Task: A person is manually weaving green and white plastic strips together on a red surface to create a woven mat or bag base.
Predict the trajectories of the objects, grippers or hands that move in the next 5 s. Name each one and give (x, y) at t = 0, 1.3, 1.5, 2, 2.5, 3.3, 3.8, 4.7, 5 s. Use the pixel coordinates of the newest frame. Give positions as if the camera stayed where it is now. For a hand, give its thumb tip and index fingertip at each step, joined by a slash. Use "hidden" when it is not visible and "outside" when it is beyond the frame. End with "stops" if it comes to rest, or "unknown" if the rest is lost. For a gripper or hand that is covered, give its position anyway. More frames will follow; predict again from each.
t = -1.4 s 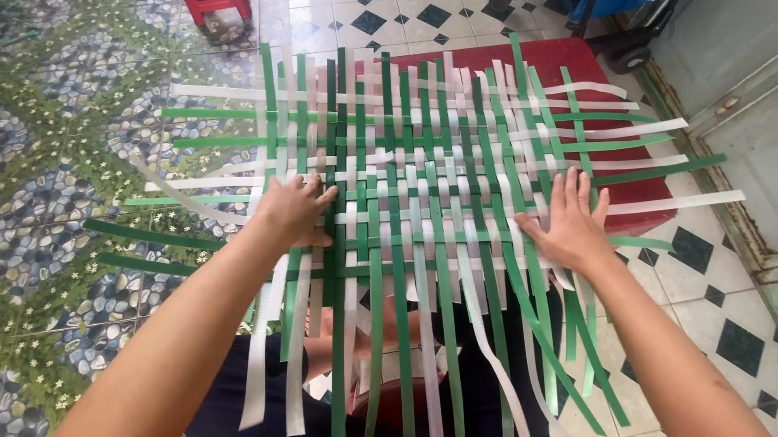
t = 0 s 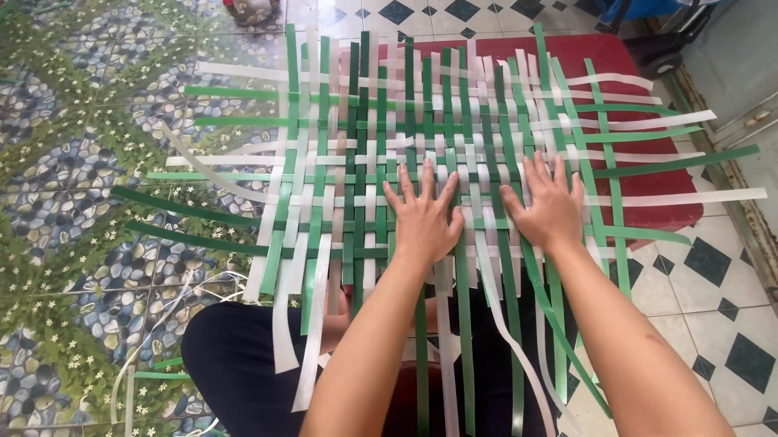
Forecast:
left hand: (460, 212)/(455, 176) (480, 224)/(449, 176) stops
right hand: (499, 189)/(523, 159) (517, 190)/(538, 165) (518, 191)/(549, 157) (591, 140)/(618, 141) (565, 137)/(626, 146) (567, 147)/(592, 148) (558, 173)/(608, 195) (556, 146)/(605, 160) (556, 149)/(601, 157)

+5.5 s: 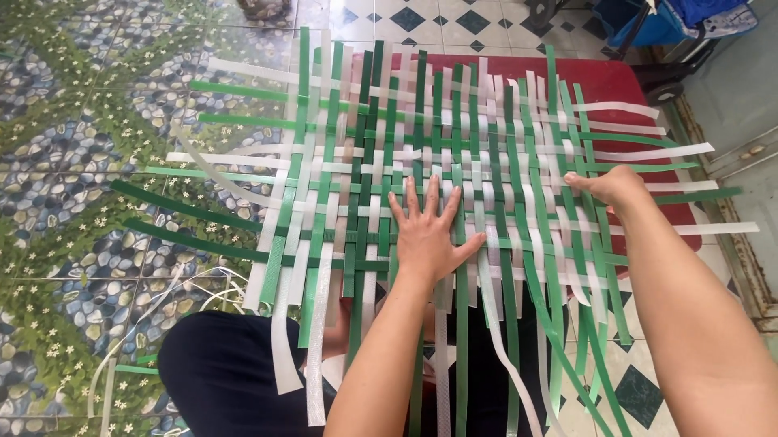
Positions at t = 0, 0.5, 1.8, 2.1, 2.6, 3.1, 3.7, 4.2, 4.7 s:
green and white woven mat: (429, 183) (422, 183) (424, 181) (424, 181) (424, 179) (413, 166) (402, 159) (396, 168) (394, 176)
left hand: (486, 236)/(459, 187) (484, 235)/(456, 185) (484, 236)/(458, 185) (484, 235)/(457, 185) (481, 233)/(457, 183) (460, 224)/(445, 171) (444, 214)/(430, 164) (425, 233)/(422, 181) (417, 254)/(420, 191)
right hand: (565, 176)/(606, 186) (561, 176)/(608, 172) (563, 174)/(599, 181) (564, 175)/(601, 181) (586, 196)/(593, 183) (588, 256)/(590, 250) (555, 321)/(517, 328) (507, 378)/(486, 372) (511, 386)/(498, 402)

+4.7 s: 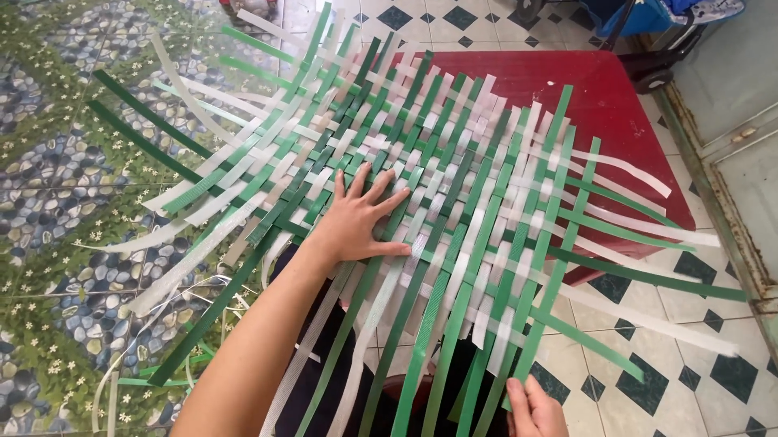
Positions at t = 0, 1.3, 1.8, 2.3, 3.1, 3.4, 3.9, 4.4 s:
left hand: (410, 253)/(410, 189) (412, 254)/(411, 191) (413, 253)/(411, 190) (439, 216)/(416, 193) (564, 269)/(530, 205) (558, 264)/(529, 206) (564, 259)/(532, 204) (551, 251)/(533, 201)
right hand: (511, 380)/(498, 397) (488, 412)/(474, 433) (503, 397)/(483, 430) (562, 397)/(527, 384) (563, 213)/(572, 226) (566, 211)/(571, 215) (575, 200)/(569, 203) (591, 187)/(583, 208)

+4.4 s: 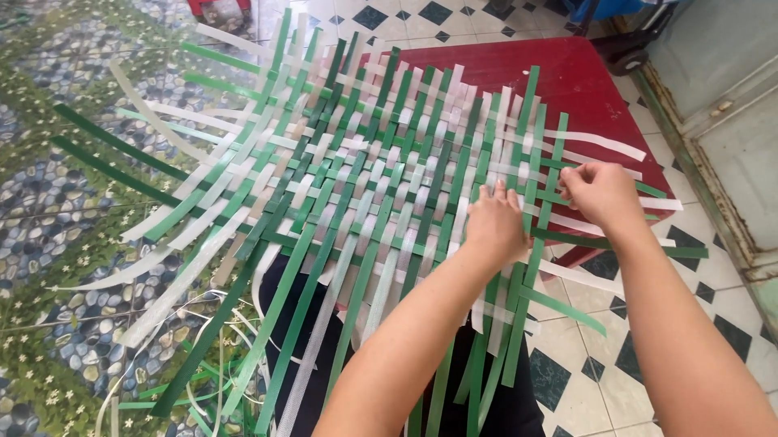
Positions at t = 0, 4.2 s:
left hand: (535, 236)/(514, 188) (397, 291)/(404, 250)
right hand: (568, 170)/(562, 191) (726, 327)/(715, 340)

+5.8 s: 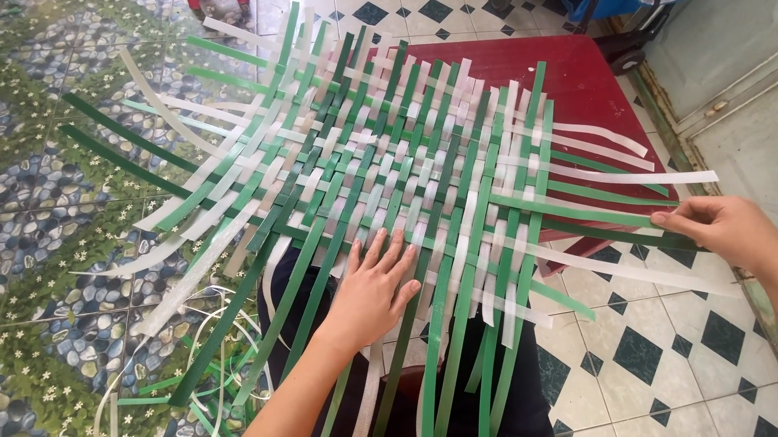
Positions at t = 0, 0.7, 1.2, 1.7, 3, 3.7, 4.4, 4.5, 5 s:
loose green plastic strip: (638, 221) (743, 336) (700, 302) (537, 295) stops
left hand: (419, 284)/(415, 245) (419, 282)/(414, 248) (411, 284)/(414, 246) (387, 330)/(380, 298) (378, 351)/(385, 356) (378, 349)/(387, 354) stops
right hand: (650, 219)/(670, 238) (776, 306)/(767, 327) (695, 329)/(652, 336) (540, 334)/(532, 348) stops

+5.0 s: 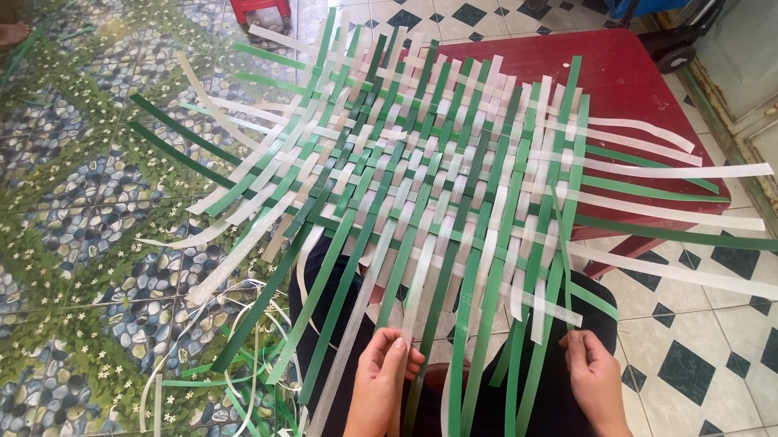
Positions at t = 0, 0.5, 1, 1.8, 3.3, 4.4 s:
loose green plastic strip: (568, 294) (663, 308) (741, 348) (579, 317) (664, 358) (617, 370)
left hand: (402, 340)/(412, 343) (460, 359)/(462, 303) (570, 416)/(559, 371) (543, 337)/(524, 334) (539, 343)/(540, 326) (562, 307)/(582, 306)
right hand: (571, 334)/(560, 351) (689, 358)/(679, 346) (754, 349)/(731, 401) (557, 329)/(564, 313) (674, 397)/(665, 399) (635, 414)/outside

